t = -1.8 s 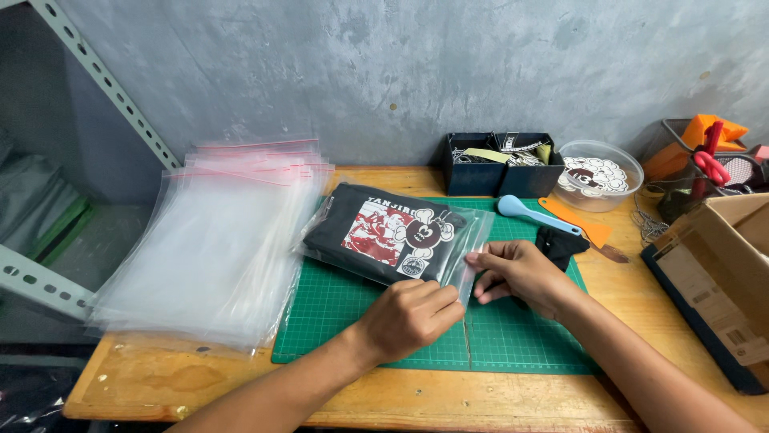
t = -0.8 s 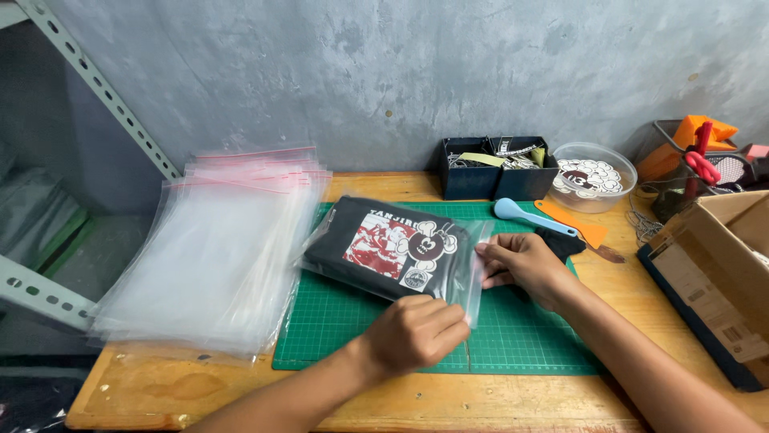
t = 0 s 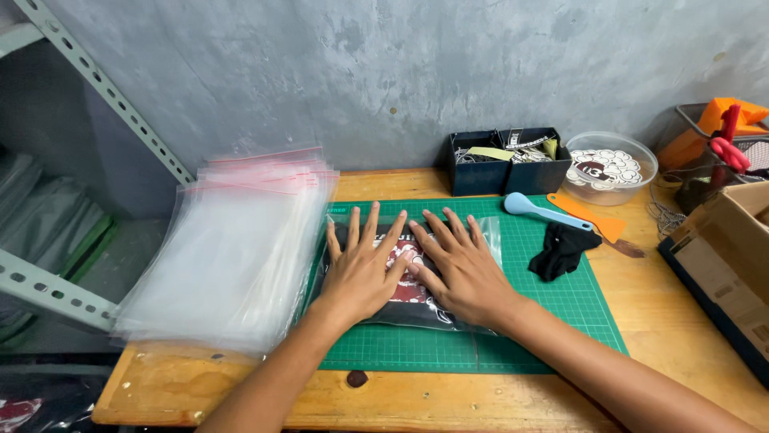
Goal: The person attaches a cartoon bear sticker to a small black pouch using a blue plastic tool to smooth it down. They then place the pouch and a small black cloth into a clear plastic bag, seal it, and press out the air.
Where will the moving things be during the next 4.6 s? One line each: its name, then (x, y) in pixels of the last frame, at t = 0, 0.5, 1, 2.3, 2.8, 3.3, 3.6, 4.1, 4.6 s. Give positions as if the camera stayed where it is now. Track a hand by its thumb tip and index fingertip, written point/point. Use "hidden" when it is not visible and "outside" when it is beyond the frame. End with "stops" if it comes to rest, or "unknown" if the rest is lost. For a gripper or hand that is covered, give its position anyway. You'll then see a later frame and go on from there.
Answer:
clear zip bag with black printed pouch: (406, 272) (402, 279) (402, 280) (411, 276) (412, 277) (412, 279) (412, 279) (411, 278) (404, 311)
small black cloth: (561, 250) (561, 250) (561, 250) (561, 250) (561, 250) (561, 250) (561, 250) (555, 265) (531, 254)
left hand: (408, 255)/(404, 214) (411, 262)/(405, 231) (412, 260)/(405, 225) (368, 242)/(359, 225) (367, 245)/(355, 227) (369, 244)/(354, 228) (369, 243)/(353, 228) (375, 231)/(359, 219) (422, 253)/(422, 240)
right hand: (411, 269)/(413, 230) (412, 273)/(410, 236) (415, 269)/(406, 236) (487, 211)/(491, 227) (488, 222)/(498, 244) (489, 235)/(504, 251) (488, 241)/(503, 256) (543, 234)/(547, 229) (521, 222)/(521, 214)

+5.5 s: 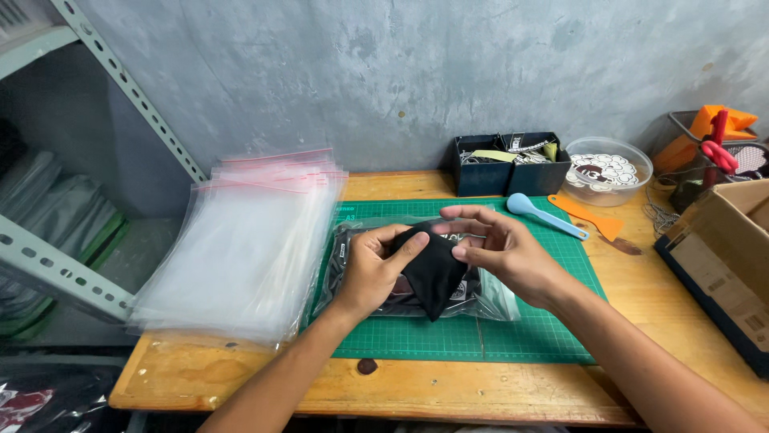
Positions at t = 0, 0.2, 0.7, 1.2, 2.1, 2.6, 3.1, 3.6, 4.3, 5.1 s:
clear zip bag with black printed pouch: (415, 283) (415, 283) (415, 283) (415, 283) (407, 271) (408, 268) (410, 261) (384, 267) (393, 268) (397, 255)
small black cloth: (433, 267) (434, 270) (429, 253) (408, 255) (317, 306) (337, 259) (371, 260) (389, 289) (490, 286) (490, 204)
left hand: (426, 235)/(427, 243) (427, 230)/(433, 239) (407, 222)/(419, 222) (386, 211)/(384, 191) (386, 328)/(346, 275) (394, 263)/(398, 226) (339, 299)/(342, 275) (369, 306)/(381, 267) (446, 294)/(447, 250) (454, 296)/(463, 258)
right hand: (456, 255)/(445, 212) (461, 264)/(439, 220) (454, 248)/(459, 242) (456, 242)/(451, 232) (447, 266)/(444, 222) (449, 267)/(444, 223) (357, 327)/(341, 281) (408, 344)/(376, 314) (489, 346)/(478, 283) (496, 210)/(492, 204)

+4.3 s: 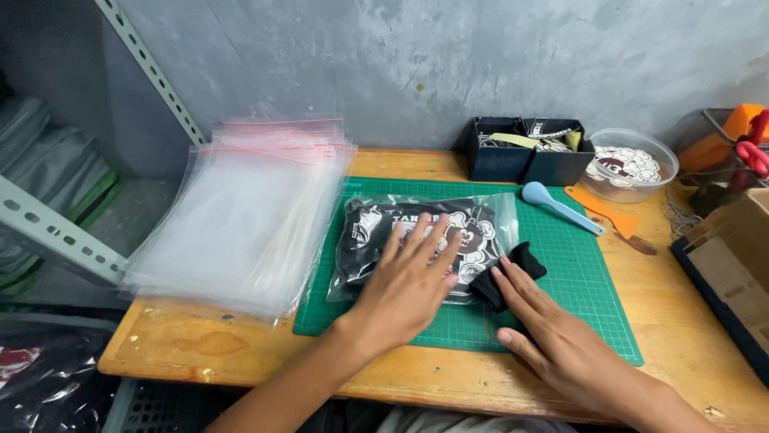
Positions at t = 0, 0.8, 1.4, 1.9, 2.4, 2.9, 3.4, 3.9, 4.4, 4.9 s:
small black cloth: (507, 274) (511, 190) (489, 200) (394, 202) (360, 208) (363, 183) (380, 202) (411, 198) (448, 194) (520, 208)
left hand: (457, 279)/(461, 234) (466, 282)/(477, 243) (461, 278)/(463, 234) (473, 279)/(461, 267) (461, 270)/(441, 249) (459, 281)/(449, 245) (467, 278)/(452, 246) (412, 243)/(391, 199) (432, 252)/(414, 212) (436, 253)/(414, 212)
right hand: (498, 335)/(491, 270) (514, 195)/(511, 189) (483, 214)/(491, 232) (370, 215)/(381, 223) (345, 225)/(338, 219) (360, 179)/(370, 192) (382, 215)/(384, 223) (405, 222)/(384, 193) (448, 224)/(438, 204) (535, 220)/(523, 207)

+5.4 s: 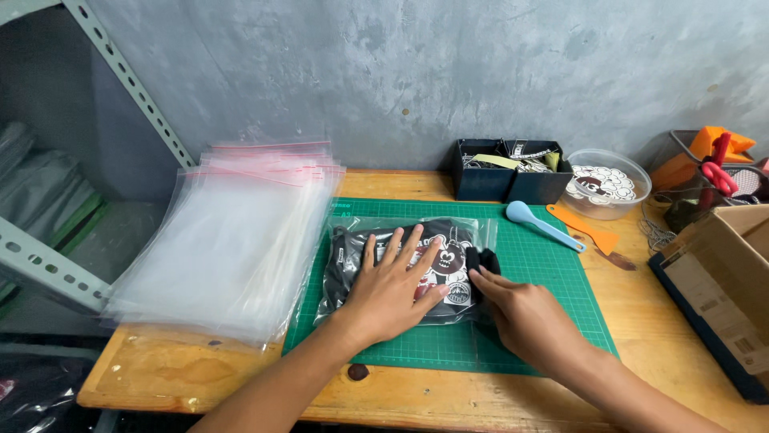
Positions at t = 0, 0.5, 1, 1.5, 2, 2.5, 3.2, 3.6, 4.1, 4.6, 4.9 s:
small black cloth: (483, 268) (403, 323) (397, 313) hidden hidden hidden (361, 216) (347, 267) (358, 298) (368, 259) (481, 240)
left hand: (447, 289)/(440, 239) (422, 243)/(421, 221) (411, 232)/(415, 210) (430, 308)/(412, 250) (407, 263)/(390, 205) (369, 215)/(378, 181) (360, 214)/(357, 206) (348, 271)/(342, 270) (355, 303)/(355, 289) (370, 262)/(368, 251) (486, 267)/(470, 240)
right hand: (487, 300)/(469, 272) (408, 347)/(387, 306) (396, 329)/(372, 300) (442, 304)/(431, 255) (442, 301)/(432, 254) (443, 300)/(433, 252) (444, 302)/(434, 252) (444, 302)/(434, 253) (442, 303)/(433, 254) (434, 289)/(424, 243) (487, 224)/(483, 202)

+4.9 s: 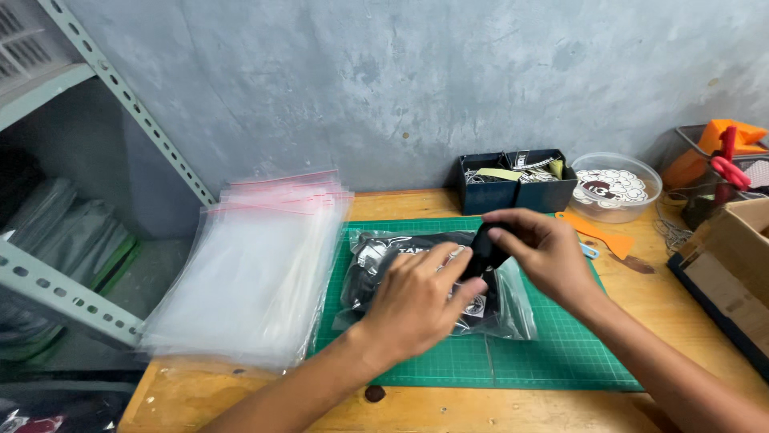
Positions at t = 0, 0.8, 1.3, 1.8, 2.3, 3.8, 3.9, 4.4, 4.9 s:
clear zip bag with black printed pouch: (433, 284) (437, 199) (467, 285) (466, 292) (464, 288) (449, 260) (453, 261) stops
small black cloth: (485, 251) (535, 215) (492, 228) (400, 295) (380, 275) (437, 278) (421, 253) (435, 238) (383, 228)
left hand: (485, 279)/(472, 253) (430, 132)/(447, 144) (366, 274)/(366, 278) (365, 313)/(366, 293) (363, 312)/(364, 299) (390, 312)/(388, 309) (399, 305)/(389, 268) (396, 309)/(379, 261) (395, 312)/(374, 260)
right hand: (489, 236)/(484, 215) (559, 198)/(560, 190) (501, 224)/(503, 204) (403, 253)/(399, 239) (377, 302)/(371, 271) (452, 271)/(435, 259) (435, 257)/(417, 243) (438, 253)/(426, 227) (375, 246)/(377, 234)

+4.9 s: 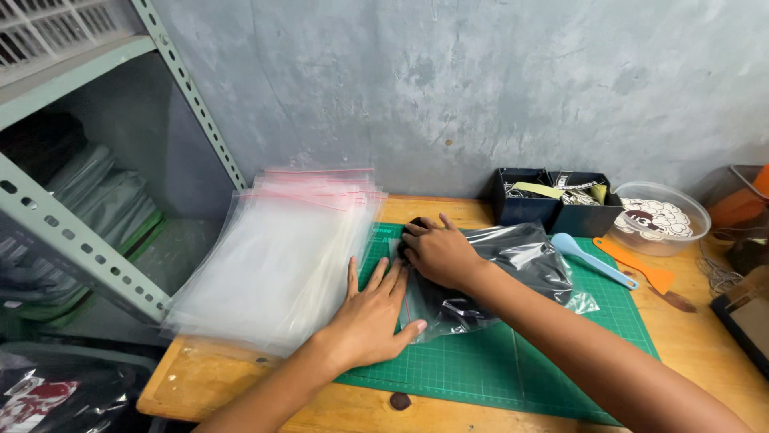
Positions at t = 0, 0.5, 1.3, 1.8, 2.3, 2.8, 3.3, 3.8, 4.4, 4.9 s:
clear zip bag with black printed pouch: (490, 278) (491, 282) (499, 287) (497, 290) (498, 289) (500, 290) (501, 295) (502, 289) (495, 293) (502, 294)
small black cloth: (415, 236) (440, 254) (485, 277) (462, 286) (430, 331) (410, 279) (408, 250) (417, 362) (480, 341) (449, 277)
left hand: (423, 323)/(405, 267) (433, 297)/(412, 248) (444, 330)/(425, 262) (436, 346)/(422, 265) (420, 357)/(419, 267) (423, 366)/(401, 250) (420, 368)/(391, 244) (416, 301)/(410, 249) (440, 347)/(435, 264) (442, 354)/(441, 275)
right hand: (405, 253)/(407, 242) (448, 254)/(426, 246) (492, 276)/(482, 275) (473, 290)/(458, 285) (436, 347)/(425, 350) (406, 288)/(407, 285) (404, 253)/(406, 246) (422, 381)/(416, 367) (490, 350)/(476, 345) (455, 284)/(443, 283)

